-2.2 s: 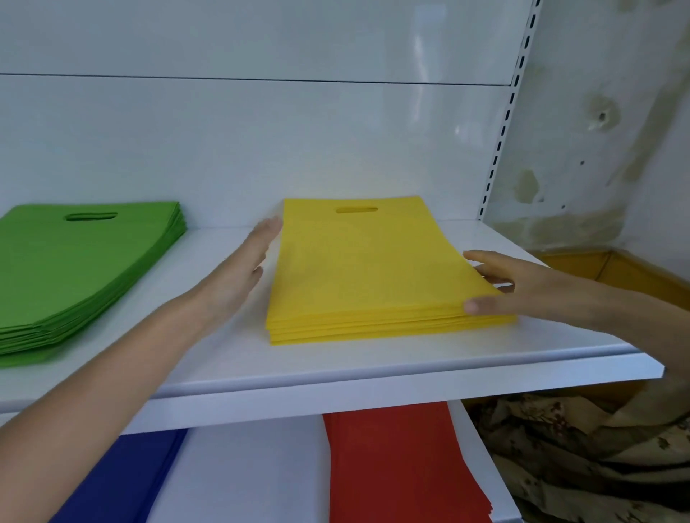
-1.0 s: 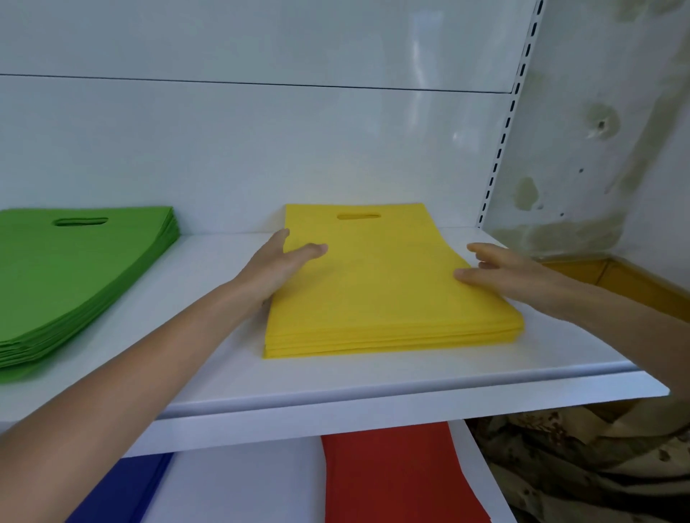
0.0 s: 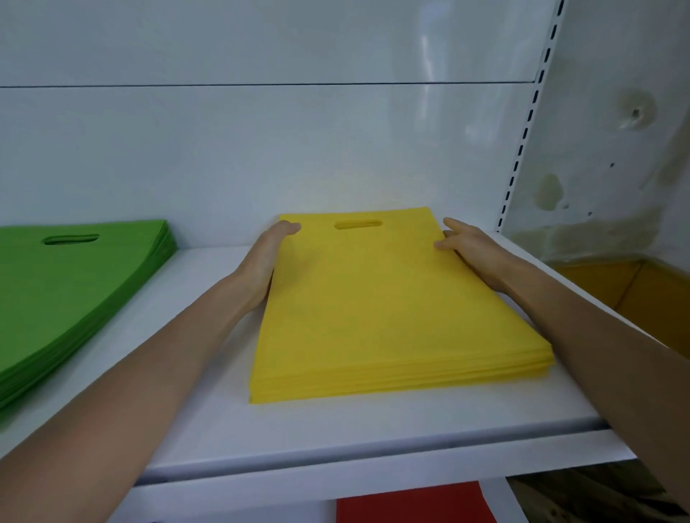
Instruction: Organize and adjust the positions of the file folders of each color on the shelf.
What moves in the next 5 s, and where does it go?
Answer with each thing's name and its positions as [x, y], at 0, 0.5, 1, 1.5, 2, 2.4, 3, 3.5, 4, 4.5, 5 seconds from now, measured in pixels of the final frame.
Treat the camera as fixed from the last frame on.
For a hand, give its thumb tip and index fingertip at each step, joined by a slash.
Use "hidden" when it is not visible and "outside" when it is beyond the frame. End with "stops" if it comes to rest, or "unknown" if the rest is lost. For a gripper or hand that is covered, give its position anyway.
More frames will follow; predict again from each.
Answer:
stack of yellow bags: [379, 291] [378, 289] [379, 286] [381, 272] [381, 272] hidden hidden hidden hidden hidden hidden
stack of blue bags: [112, 511] [112, 511] [112, 511] [112, 511] [112, 511] [112, 511] [112, 511] [127, 506] [150, 506] [163, 497] [158, 502]
left hand: [306, 221]/[315, 241] [311, 241]/[283, 225] [332, 321]/[285, 272] [271, 300]/[255, 255] outside outside outside outside outside outside outside
right hand: [434, 244]/[434, 225] [422, 229]/[435, 222] [445, 269]/[456, 243] [421, 242]/[426, 207] outside outside outside [139, 504]/[167, 470] [155, 512]/[191, 467] [166, 497]/[203, 460] [163, 492]/[170, 482]

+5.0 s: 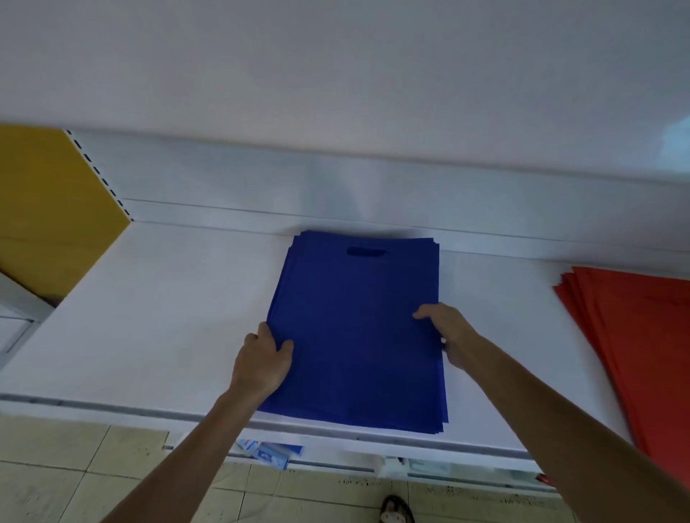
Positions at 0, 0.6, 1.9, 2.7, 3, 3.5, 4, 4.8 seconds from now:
stack of blue bags: [359, 326] [378, 327] [359, 307] [356, 314] [357, 311] [354, 319] [359, 313] [357, 313]
left hand: [288, 336]/[278, 338] [305, 339]/[294, 321] [320, 257]/[302, 230] [322, 296]/[303, 257] [321, 289]/[298, 254] [308, 424]/[280, 317] [317, 403]/[297, 322] [298, 386]/[293, 331]
right hand: [413, 315]/[412, 308] [438, 312]/[447, 288] [398, 265]/[416, 238] [402, 258]/[423, 239] [407, 273]/[424, 255] [397, 362]/[420, 326] [395, 403]/[415, 330] [396, 404]/[418, 337]

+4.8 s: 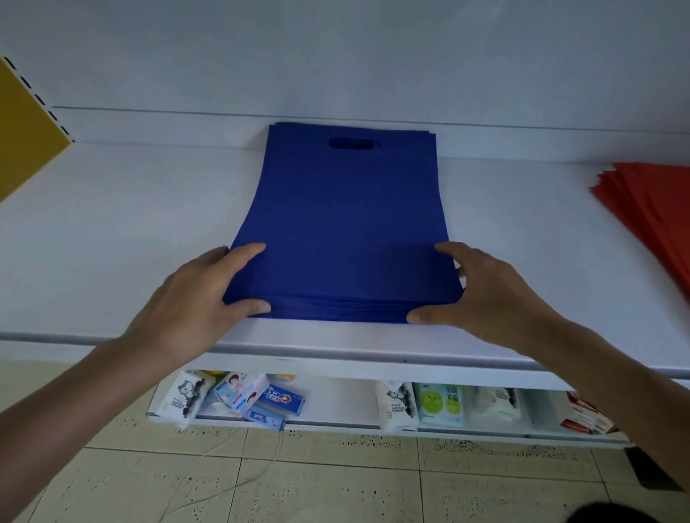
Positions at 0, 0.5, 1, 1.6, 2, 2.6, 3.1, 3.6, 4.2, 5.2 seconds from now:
left hand: [272, 301]/[264, 233] [266, 314]/[249, 245] [258, 308]/[252, 253] [288, 302]/[241, 233] [290, 324]/[249, 243] [267, 301]/[246, 234] [248, 222]/[235, 198] [273, 156]/[279, 165] [284, 150]/[293, 161] [273, 298]/[245, 228]
right hand: [403, 315]/[428, 238] [407, 324]/[427, 244] [413, 312]/[431, 251] [409, 318]/[427, 249] [397, 324]/[422, 249] [406, 313]/[423, 247] [425, 239]/[435, 209] [414, 149]/[435, 144] [415, 150]/[425, 146] [403, 313]/[433, 234]

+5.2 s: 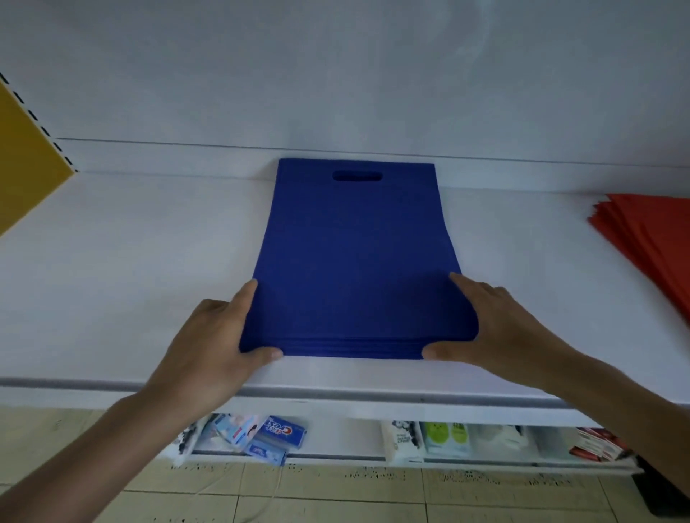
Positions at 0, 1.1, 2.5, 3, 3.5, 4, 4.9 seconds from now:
stack of blue bags: [357, 250] [319, 244] stops
stack of red bags: [655, 239] [655, 239] [619, 287] [613, 296] [601, 295] [597, 306] [585, 289]
left hand: [285, 334]/[255, 262] [608, 287]/[563, 198] outside/[635, 276] [672, 231]/[605, 224] [656, 193]/[651, 207] [662, 249]/[586, 228] [661, 208]/[600, 199]
right hand: [418, 349]/[443, 266] outside outside outside outside outside outside

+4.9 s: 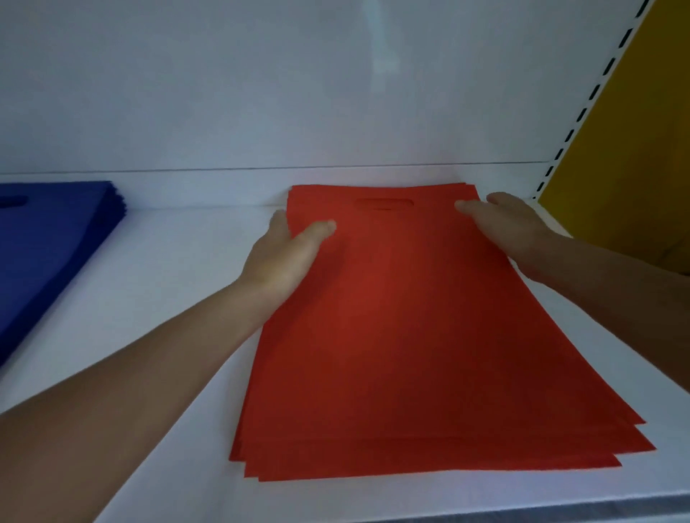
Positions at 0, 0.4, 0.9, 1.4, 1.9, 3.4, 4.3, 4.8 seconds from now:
stack of red bags: [401, 313] [400, 305] [413, 306] [399, 299] [411, 294] [410, 293] [417, 299] [414, 292]
left hand: [332, 217]/[300, 210] [296, 236]/[259, 228] [349, 485]/[273, 328] [308, 453]/[253, 318] [327, 453]/[280, 312] [321, 463]/[298, 343] [318, 461]/[313, 448] [333, 438]/[329, 410]
right hand: [458, 200]/[488, 194] [502, 219]/[527, 212] [527, 338]/[569, 322] [516, 483]/[532, 325] [517, 456]/[537, 312] [507, 459]/[505, 303] [534, 465]/[521, 432] [536, 420]/[520, 398]

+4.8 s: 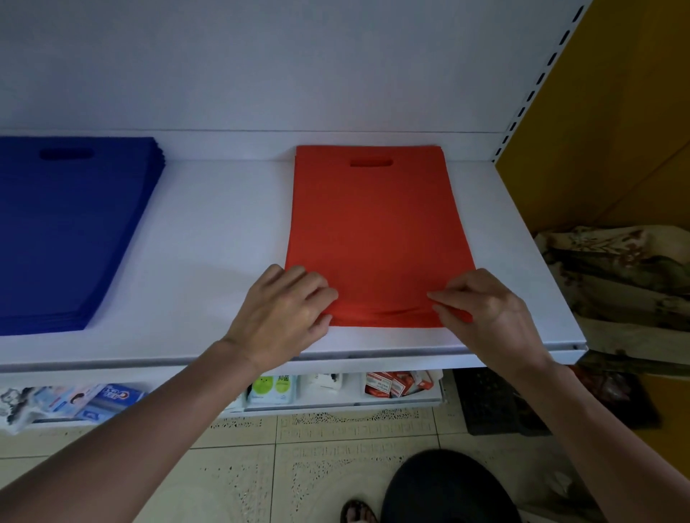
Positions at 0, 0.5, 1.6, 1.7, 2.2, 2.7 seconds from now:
left hand: [327, 310]/[325, 299] [331, 281]/[305, 239] [338, 180]/[298, 166] [338, 173]/[326, 181] [338, 227]/[310, 221] [331, 342]/[310, 249]
right hand: [440, 305]/[434, 295] [454, 272]/[465, 244] [439, 167]/[453, 157] [426, 169]/[441, 154] [450, 200]/[458, 203] [430, 294]/[468, 255]

